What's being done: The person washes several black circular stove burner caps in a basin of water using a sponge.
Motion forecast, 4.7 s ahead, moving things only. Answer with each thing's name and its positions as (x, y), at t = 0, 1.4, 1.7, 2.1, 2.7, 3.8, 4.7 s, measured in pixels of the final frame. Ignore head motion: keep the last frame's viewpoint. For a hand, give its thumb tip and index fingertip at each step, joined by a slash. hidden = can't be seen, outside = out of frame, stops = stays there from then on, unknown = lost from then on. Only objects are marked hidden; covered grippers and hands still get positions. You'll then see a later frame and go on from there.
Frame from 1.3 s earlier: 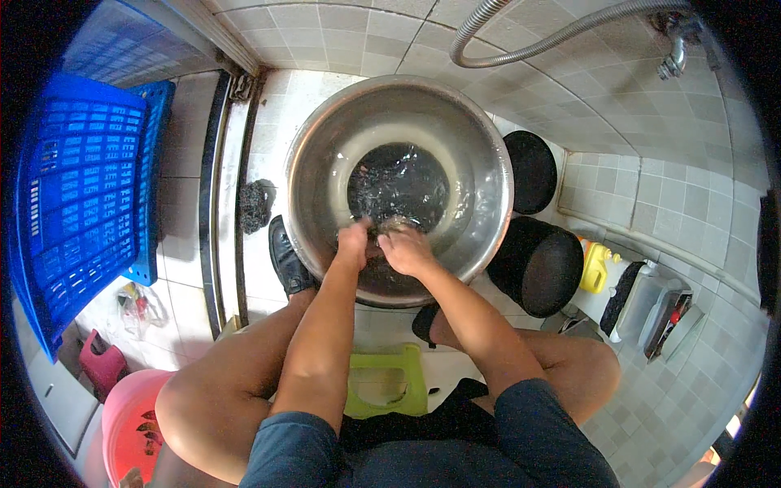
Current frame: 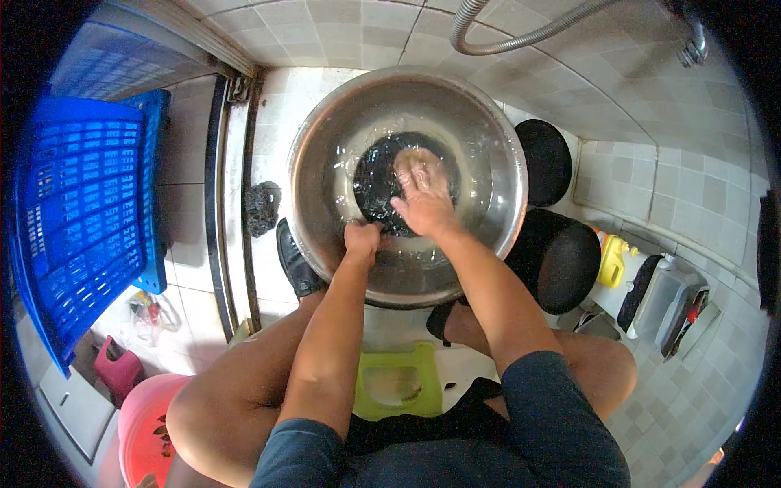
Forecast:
round yellowish sponge: (416, 166) (387, 216) (388, 156) (442, 189) (446, 209) (433, 221) (455, 194)
black round burner cap: (403, 184) (398, 178) (415, 175) (393, 175) (404, 173) (402, 176) (379, 188)
left hand: (377, 224)/(377, 220) (370, 215)/(369, 216) (369, 212)/(365, 206) (383, 228)/(383, 220) (409, 230)/(406, 227) (399, 230)/(405, 222) (367, 204)/(358, 190)
right hand: (393, 201)/(403, 170) (388, 244)/(382, 225) (388, 183)/(379, 156) (435, 204)/(439, 185) (434, 208)/(449, 210) (426, 210)/(430, 218) (450, 200)/(461, 192)

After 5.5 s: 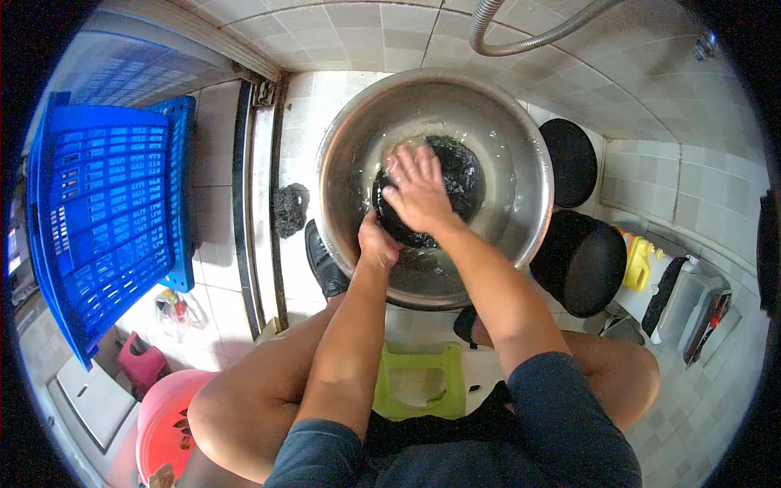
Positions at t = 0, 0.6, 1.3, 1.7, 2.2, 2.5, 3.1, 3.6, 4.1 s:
round yellowish sponge: (404, 156) (486, 185) (413, 180) (464, 159) (443, 246) (426, 231) (416, 149) (480, 201) (457, 184)
black round burner cap: (419, 195) (433, 197) (434, 191) (424, 200) (432, 194) (431, 187) (445, 184) (435, 188) (417, 189)
left hand: (375, 207)/(395, 201) (390, 199)/(404, 204) (380, 198)/(390, 209) (385, 198)/(391, 217) (387, 199)/(397, 213) (383, 199)/(409, 196) (381, 194)/(419, 192) (397, 193)/(411, 194) (367, 203)/(382, 205)
right hand: (392, 189)/(400, 157) (436, 201)/(471, 178) (399, 220)/(402, 187) (436, 173)/(454, 150) (417, 245)/(451, 234) (407, 253)/(421, 231) (397, 189)/(394, 161) (443, 215)/(475, 191) (424, 212)/(438, 180)

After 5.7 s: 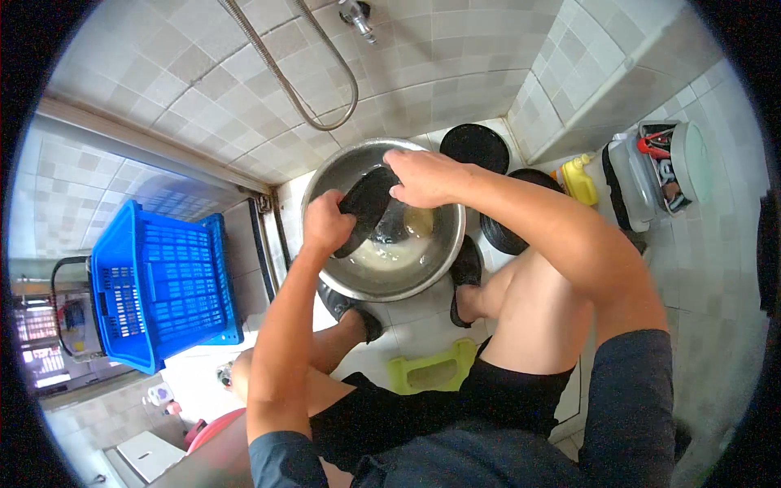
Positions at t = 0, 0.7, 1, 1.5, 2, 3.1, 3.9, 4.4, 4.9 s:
black round burner cap: (365, 210) (379, 202) (379, 208) (371, 198) (370, 198) (377, 196) (357, 180) (368, 181) (497, 163)
left hand: (346, 217)/(344, 206) (337, 217)/(331, 196) (336, 206)/(331, 181) (326, 188)/(313, 157) (320, 182)/(303, 158) (326, 182)/(309, 154) (321, 194)/(311, 168) (329, 196)/(318, 162) (296, 192)/(289, 180)
right hand: (396, 194)/(393, 166) (394, 199)/(400, 179) (390, 191)/(398, 180) (373, 161)/(384, 142) (363, 155)/(375, 128) (369, 154)/(385, 124) (379, 168)/(384, 159) (389, 167)/(396, 158) (491, 163)/(501, 146)

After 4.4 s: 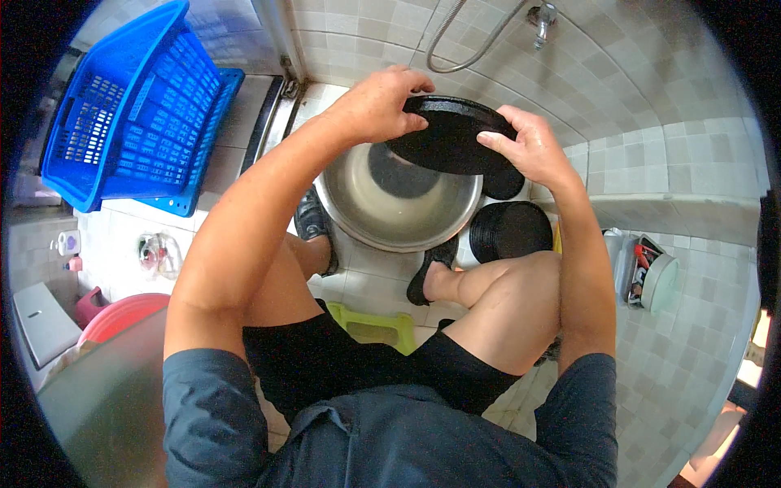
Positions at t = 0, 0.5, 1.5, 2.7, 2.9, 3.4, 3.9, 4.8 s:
round yellowish sponge: (409, 152) (409, 152) (409, 152) (409, 152) (409, 152) (401, 158) (404, 143) (389, 145)
black round burner cap: (449, 135) (534, 188) (523, 244) (520, 234) stops
left hand: (420, 125)/(428, 91) (389, 99)/(384, 85) (359, 112)/(359, 99) (354, 170)/(349, 162) (357, 174)/(349, 170) (365, 194)/(361, 192) (372, 190)/(368, 192) (345, 180)/(366, 193)
right hand: (483, 139)/(489, 136) (534, 186)/(545, 179) (491, 261)/(496, 258) (484, 213)/(486, 209) (453, 191)/(458, 187) (384, 181)/(396, 165) (397, 164)/(407, 149) (375, 156)/(384, 150)

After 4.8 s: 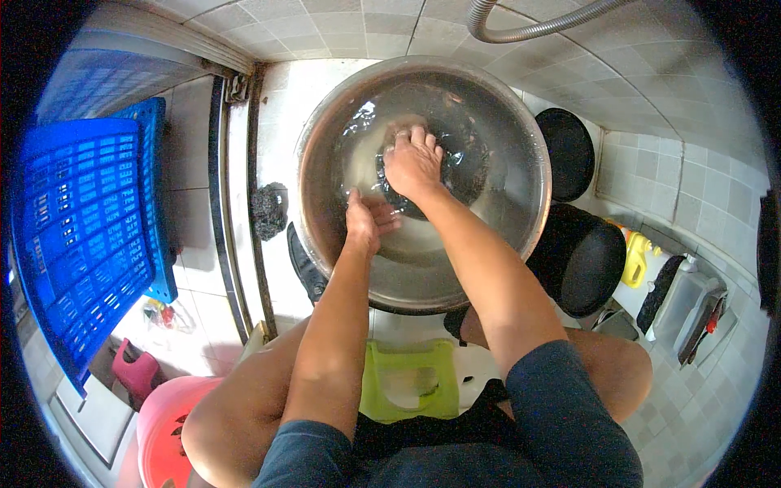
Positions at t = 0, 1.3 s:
round yellowish sponge: (409, 133) (393, 167)
left hand: (353, 191)/(386, 200) (390, 208)/(390, 200)
right hand: (389, 155)/(402, 138) (381, 170)/(386, 174)

